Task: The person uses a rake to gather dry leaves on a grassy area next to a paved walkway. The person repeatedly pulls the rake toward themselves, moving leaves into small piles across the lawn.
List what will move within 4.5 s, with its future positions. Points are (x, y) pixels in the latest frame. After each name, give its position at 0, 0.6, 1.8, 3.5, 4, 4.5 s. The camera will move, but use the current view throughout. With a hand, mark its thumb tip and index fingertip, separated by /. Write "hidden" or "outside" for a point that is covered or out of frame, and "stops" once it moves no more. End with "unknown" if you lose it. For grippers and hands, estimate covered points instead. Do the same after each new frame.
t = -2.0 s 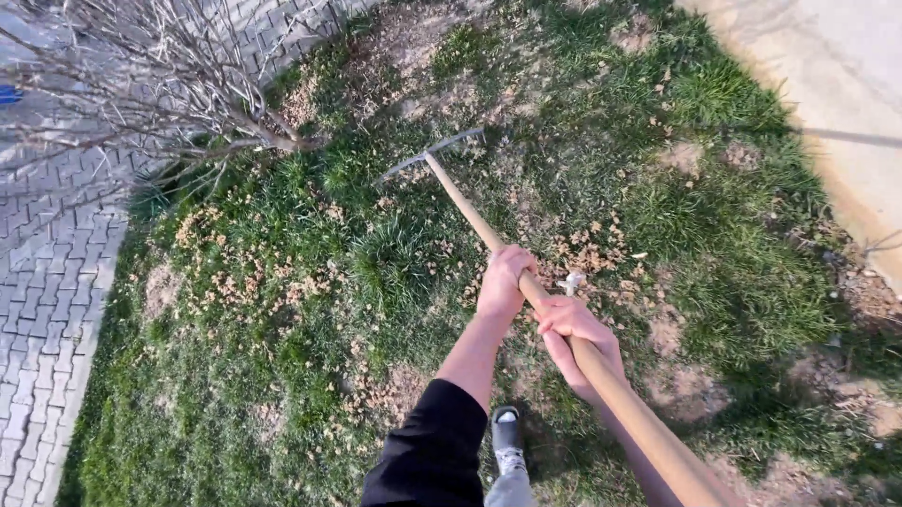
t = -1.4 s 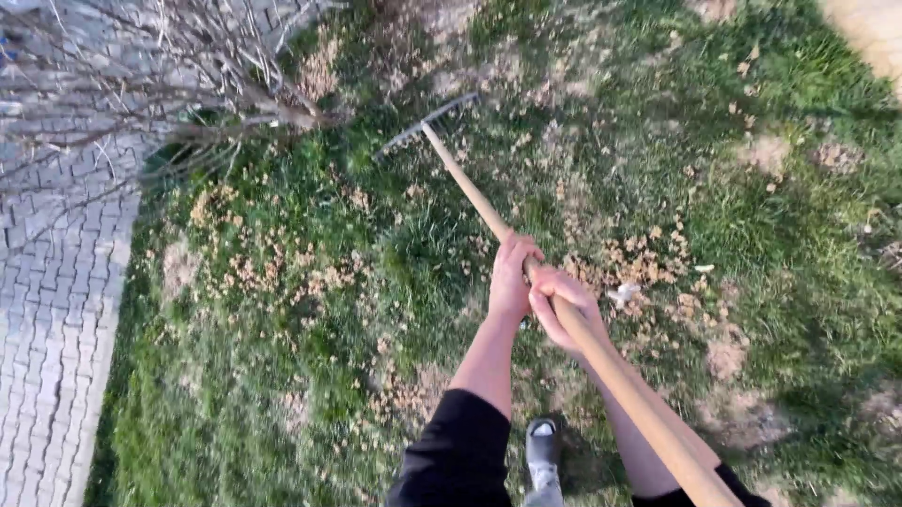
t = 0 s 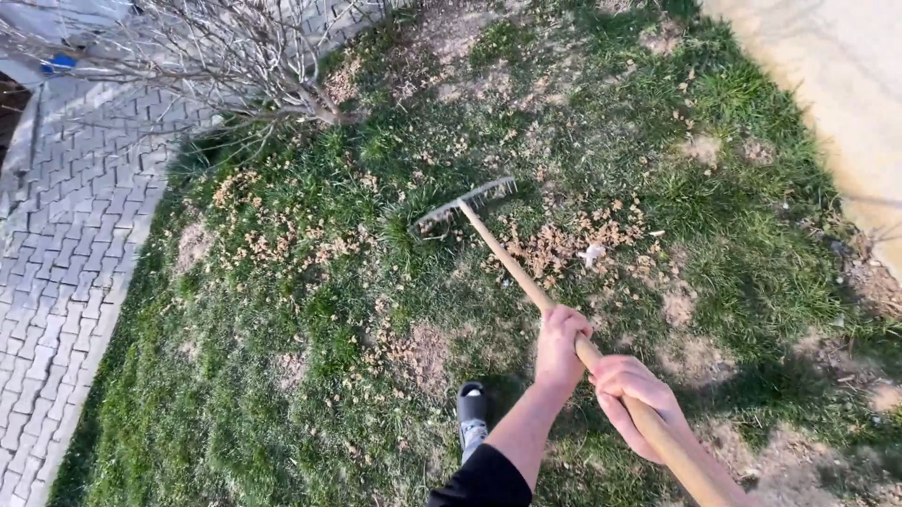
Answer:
wooden-handled rake: (527, 284) (401, 147) (432, 308) (366, 251) (381, 317) (355, 263)
left hand: (593, 329)/(592, 333) (434, 180)/(438, 182) (478, 339)/(483, 349) (416, 299)/(411, 293) (442, 397)/(444, 398) (366, 296)/(378, 302)
right hand: (595, 393)/(596, 400) (408, 177)/(414, 192) (453, 382)/(463, 394) (400, 323)/(386, 322) (419, 359)/(423, 358) (359, 307)/(373, 296)

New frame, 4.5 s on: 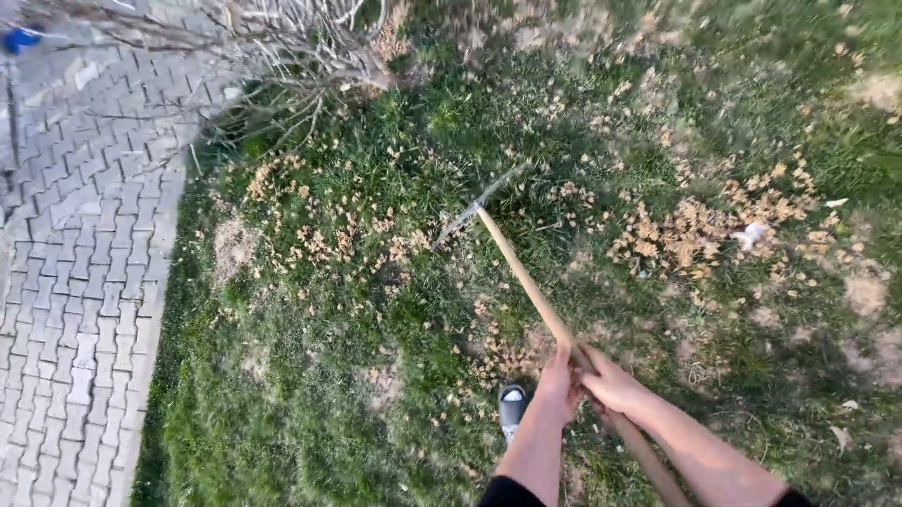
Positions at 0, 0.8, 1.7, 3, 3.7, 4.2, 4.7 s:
wooden-handled rake: (541, 303) (433, 208) (499, 328) (421, 250) (468, 372) (534, 486) (462, 385)
left hand: (571, 350)/(578, 354) (452, 230)/(447, 238) (518, 357)/(524, 361) (439, 269)/(448, 283) (493, 402)/(500, 410) outside (486, 405)/(493, 410)
right hand: (581, 374)/(580, 350) (455, 235)/(453, 226) (542, 395)/(531, 371) (436, 291)/(437, 277) (497, 465)/(502, 433) outside (487, 476)/(483, 442)

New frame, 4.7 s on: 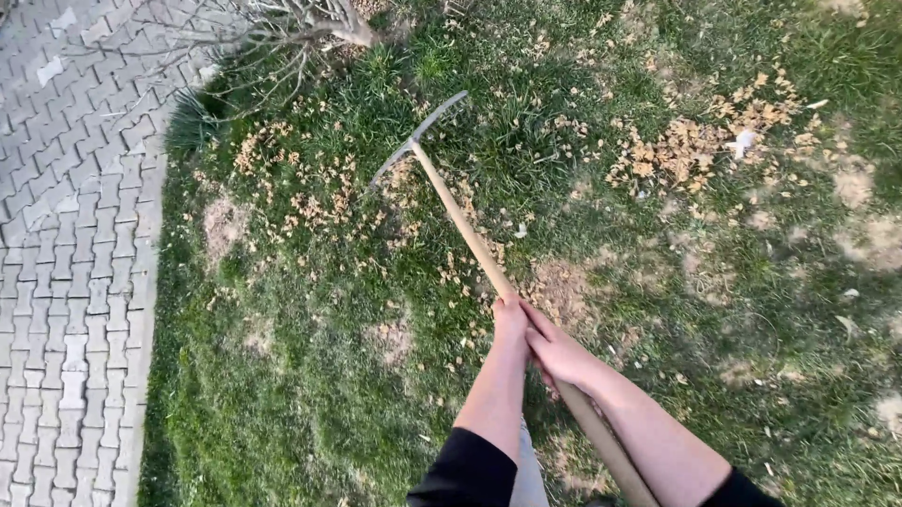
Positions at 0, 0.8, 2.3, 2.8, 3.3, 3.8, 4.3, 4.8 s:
wooden-handled rake: (489, 266) (466, 264) (519, 157) (509, 139) (508, 144) (559, 195) (650, 258) (669, 164)
left hand: (514, 291)/(519, 302) (486, 287)/(495, 306) (545, 187)/(541, 193) (519, 166)/(511, 173) (528, 176)/(524, 185) (579, 244)/(585, 250) (666, 306)/(671, 310) (689, 201)/(680, 215)
right hand: (530, 332)/(519, 309) (504, 315)/(497, 300) (555, 208)/(552, 190) (529, 176)/(525, 162) (536, 187)/(532, 177) (605, 263)/(599, 240) (748, 346)/(726, 316) (758, 229)/(729, 211)

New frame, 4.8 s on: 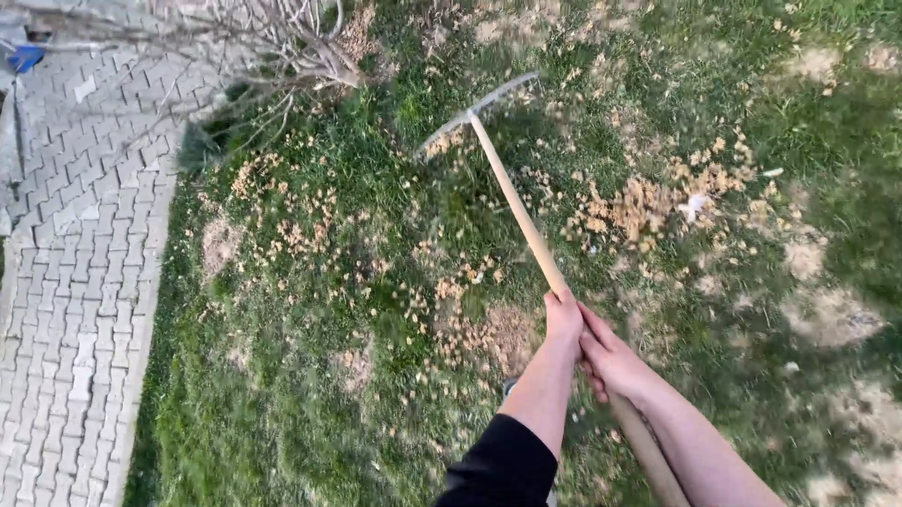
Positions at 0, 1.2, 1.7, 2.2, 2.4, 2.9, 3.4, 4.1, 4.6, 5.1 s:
wooden-handled rake: (543, 255) (643, 351) (727, 387) (687, 236) (667, 210) (695, 254) (828, 389) (749, 260) (732, 291) (802, 426)
left hand: (567, 287)/(569, 294) (655, 396)/(663, 407) (747, 431)/(757, 437) (716, 263)/(711, 270) (685, 230)/(681, 248) (717, 281)/(704, 298) (838, 435)/(846, 449) (765, 295)/(761, 308) (768, 329)/(752, 345) (818, 468)/(827, 483)
right hand: (585, 335)/(578, 310) (709, 460)/(697, 426) outside/(804, 472) (750, 305)/(735, 280) (712, 254)/(703, 238) (746, 321)/(735, 300) outside (827, 320)/(804, 295) (814, 374)/(792, 346) outside

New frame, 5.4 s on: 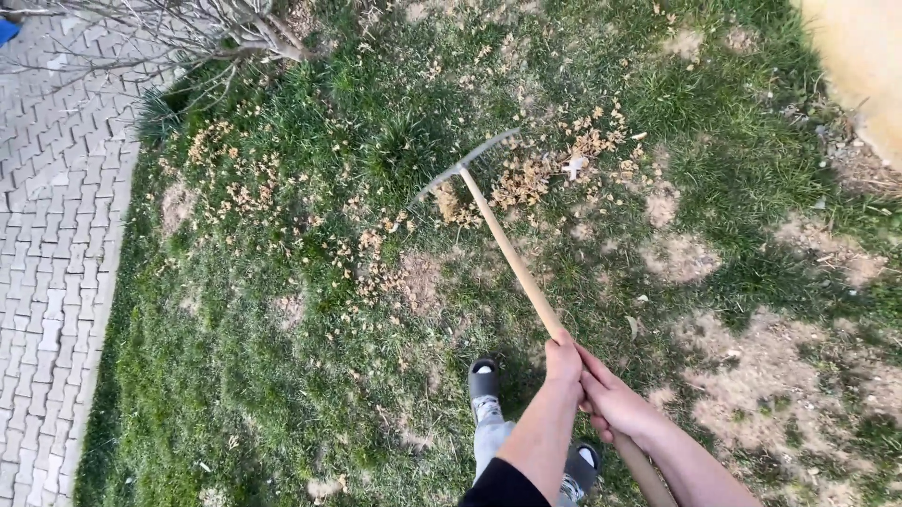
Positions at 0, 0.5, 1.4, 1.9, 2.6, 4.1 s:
wooden-handled rake: (534, 294) (439, 226) (443, 334) (411, 349) (266, 200) (319, 369)
left hand: (557, 331)/(571, 344) (466, 247)/(472, 259) (466, 357)/(478, 374) (451, 384)/(462, 396) (289, 220)/(301, 223) (358, 398)/(368, 407)
right hand: (578, 370)/(571, 343) (458, 264)/(460, 251) (453, 410)/(460, 384) (433, 441)/(440, 408) (266, 238)/(281, 225) (303, 471)/(319, 441)

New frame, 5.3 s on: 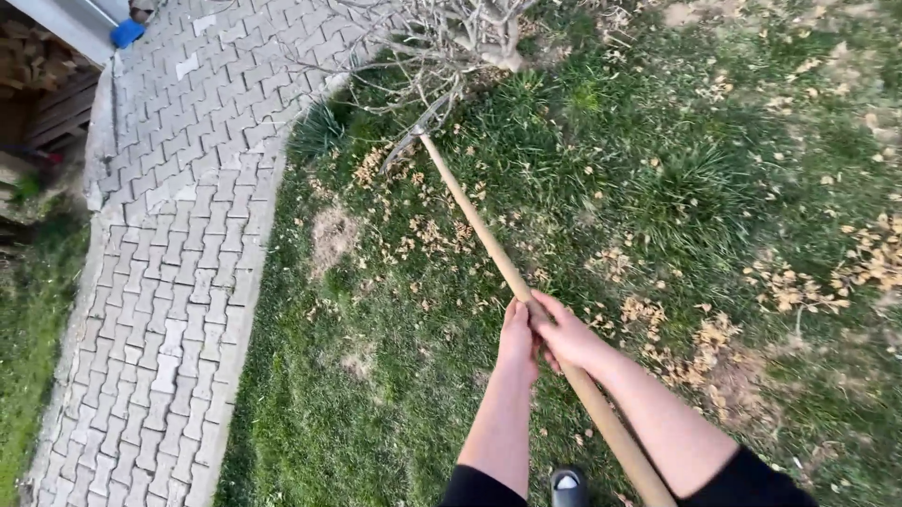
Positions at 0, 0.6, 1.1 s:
wooden-handled rake: (507, 269) (502, 324) (428, 329)
left hand: (528, 308)/(527, 303) (550, 410)/(558, 406) (473, 427)/(487, 423)
right hand: (536, 328)/(530, 303) (559, 460)/(562, 412) (486, 488)/(493, 433)

